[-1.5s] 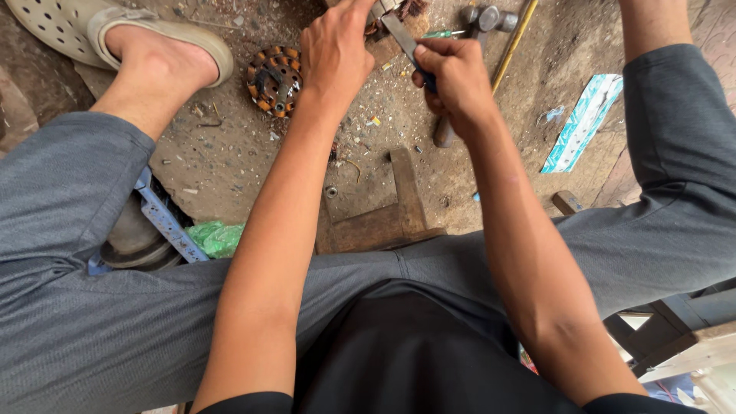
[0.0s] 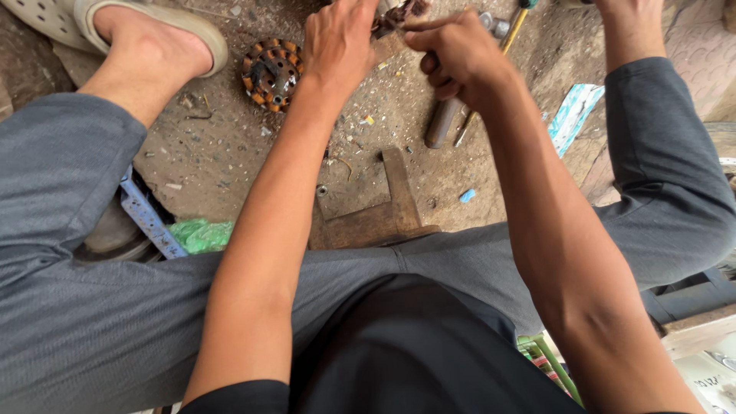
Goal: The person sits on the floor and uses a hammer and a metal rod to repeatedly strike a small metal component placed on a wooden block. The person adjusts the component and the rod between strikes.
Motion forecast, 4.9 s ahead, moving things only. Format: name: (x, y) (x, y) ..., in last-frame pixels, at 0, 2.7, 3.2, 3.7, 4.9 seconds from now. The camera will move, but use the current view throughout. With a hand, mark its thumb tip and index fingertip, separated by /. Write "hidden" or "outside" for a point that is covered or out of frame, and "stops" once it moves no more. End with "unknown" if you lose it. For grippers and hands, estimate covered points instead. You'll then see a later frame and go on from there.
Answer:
ball-peen hammer: (446, 113) (446, 113) (446, 113) (446, 113) (501, 50)
blue-handled metal blade: (428, 60) hidden hidden hidden (346, 47)
motor stator with shaft: (393, 16) hidden outside outside (366, 8)
left hand: (358, 30)/outside (409, 12)/outside (387, 21)/(388, 3) (350, 30)/(345, 5) (339, 47)/outside

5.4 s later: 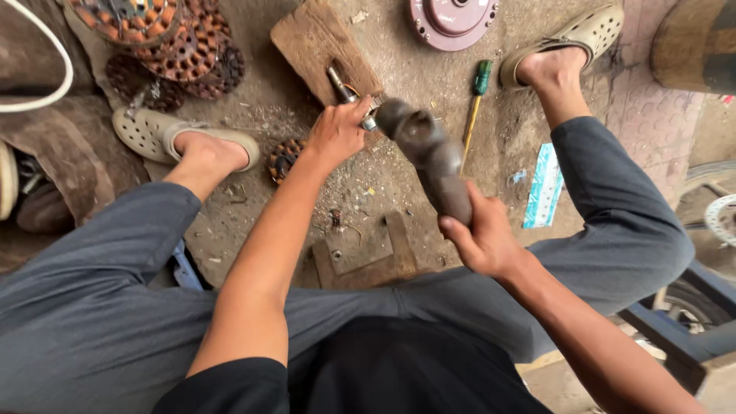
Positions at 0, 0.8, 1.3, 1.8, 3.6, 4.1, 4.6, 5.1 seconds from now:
ball-peen hammer: (435, 161) (415, 146) (398, 139) (391, 138) (470, 159) (413, 193) stops
blue-handled metal blade: (369, 121) (380, 120) hidden hidden hidden (372, 169) (398, 138) (398, 125)
motor stator with shaft: (354, 99) (357, 97) (357, 96) (355, 94) (367, 114) (367, 114) (370, 111) (380, 115)
left hand: (360, 126)/(370, 90) (370, 128)/(381, 97) (380, 124)/(387, 99) (391, 114)/(384, 87) (368, 96)/(362, 88) (368, 178)/(361, 180) (355, 123)/(346, 105) (368, 123)/(365, 110)
right hand: (435, 207)/(445, 198) (438, 193)/(450, 181) (435, 187)/(449, 175) (443, 175)/(453, 174) (450, 166)/(452, 183) (417, 173)/(423, 176) (413, 153)/(407, 138) (409, 137)/(403, 131)

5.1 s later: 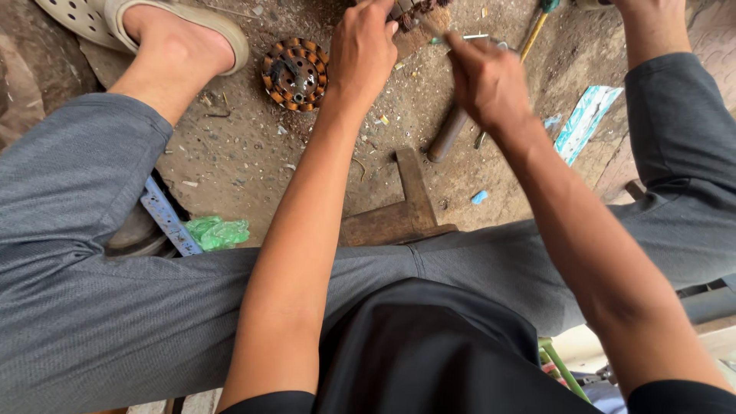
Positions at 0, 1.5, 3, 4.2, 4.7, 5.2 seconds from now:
ball-peen hammer: (451, 124) (451, 124) (530, 105) (518, 123) (487, 97) (498, 96)
blue-handled metal blade: (437, 31) hidden (414, 37) (383, 14) (407, 15) (412, 9)
motor stator with shaft: (414, 12) hidden outside hidden hidden outside
left hand: (395, 22)/(394, 2) (428, 8)/outside (410, 20)/outside outside/(385, 8) (406, 8)/(402, 9) (413, 14)/outside
right hand: (448, 50)/(441, 40) outside/(398, 6) (520, 167)/(505, 162) (520, 131)/(493, 148) (476, 154)/(486, 149) (496, 159)/(497, 153)

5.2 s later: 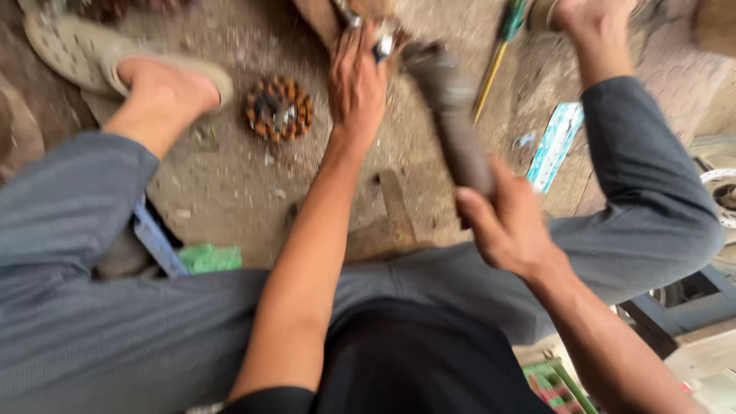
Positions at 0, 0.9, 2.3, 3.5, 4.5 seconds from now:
ball-peen hammer: (454, 121) (484, 84) stops
blue-handled metal blade: (383, 47) (386, 135) (450, 127) (447, 129) (383, 82)
motor stator with shaft: (366, 21) (362, 47) (363, 37) (361, 44) (373, 45)
left hand: (384, 52)/(368, 29) (372, 140)/(372, 136) (331, 60)/(344, 10) (342, 61)/(352, 29) (343, 51)/(349, 34)
right hand: (456, 177)/(461, 171) (409, 140)/(399, 113) (458, 141)/(471, 138) (459, 137)/(461, 133) (397, 125)/(390, 96)

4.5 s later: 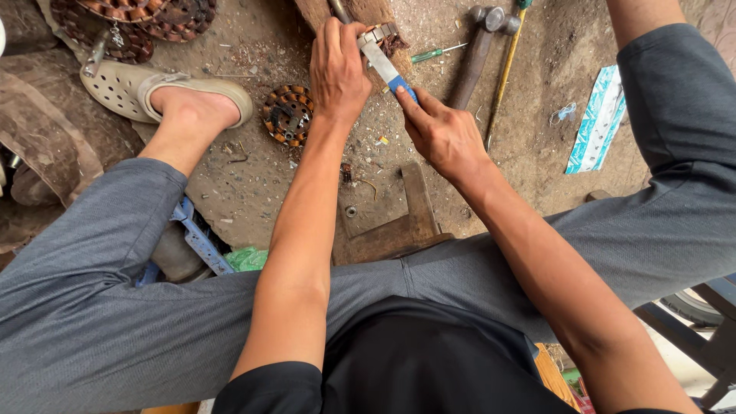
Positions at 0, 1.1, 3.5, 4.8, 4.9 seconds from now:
ball-peen hammer: (473, 63) (473, 63) (473, 63) (426, 149) (421, 150)
blue-handled metal blade: (389, 74) (430, 75) (336, 40) hidden hidden
motor stator with shaft: (379, 37) (380, 37) (365, 46) (356, 41) (356, 35)
left hand: (352, 49)/(354, 31) (365, 48)/(359, 28) (348, 55)/(361, 36) (368, 79)/(383, 36) (365, 77)/(383, 31)
right hand: (409, 116)/(397, 87) (433, 88)/(436, 72) (449, 21)/(448, 20) (452, 213)/(467, 203) (452, 219)/(463, 202)

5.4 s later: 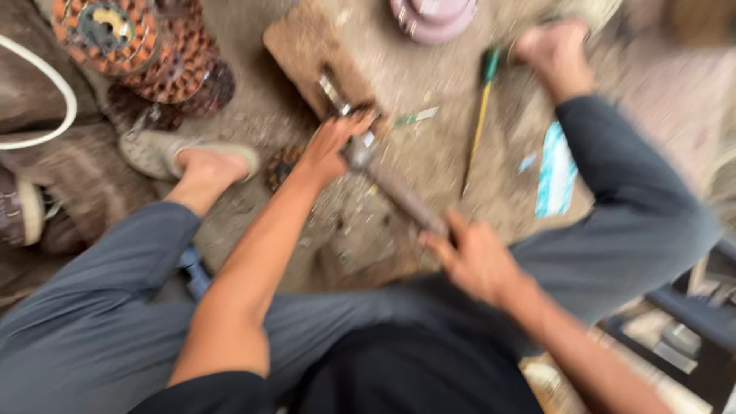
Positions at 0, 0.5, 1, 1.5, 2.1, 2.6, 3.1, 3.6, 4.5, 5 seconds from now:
ball-peen hammer: (403, 195) (405, 181) (408, 188) (413, 185) (411, 183) (464, 130) (454, 150) (453, 136) stops
blue-handled metal blade: (366, 140) (361, 130) hidden hidden hidden (347, 108) (351, 121) (331, 130) (357, 100) (336, 131)
motor stator with shaft: (347, 112) (346, 108) (345, 108) (349, 109) (350, 109) (366, 111) stops
left hand: (356, 140)/(369, 108) (357, 136)/(367, 111) (357, 146)/(363, 116) (364, 141)/(370, 116) (360, 136)/(372, 108) (363, 111)/(348, 114) (362, 121)/(340, 121) (356, 126)/(330, 128) (369, 96)/(362, 90) (352, 123)/(348, 100)
right hand: (429, 243)/(444, 233) (428, 231)/(444, 224) (433, 231)/(445, 222) (435, 233)/(452, 224) (429, 228)/(441, 226) (460, 152)/(455, 176) (433, 165)/(448, 179) (393, 135)/(393, 120) (442, 167)/(441, 158) (407, 170)/(439, 176)

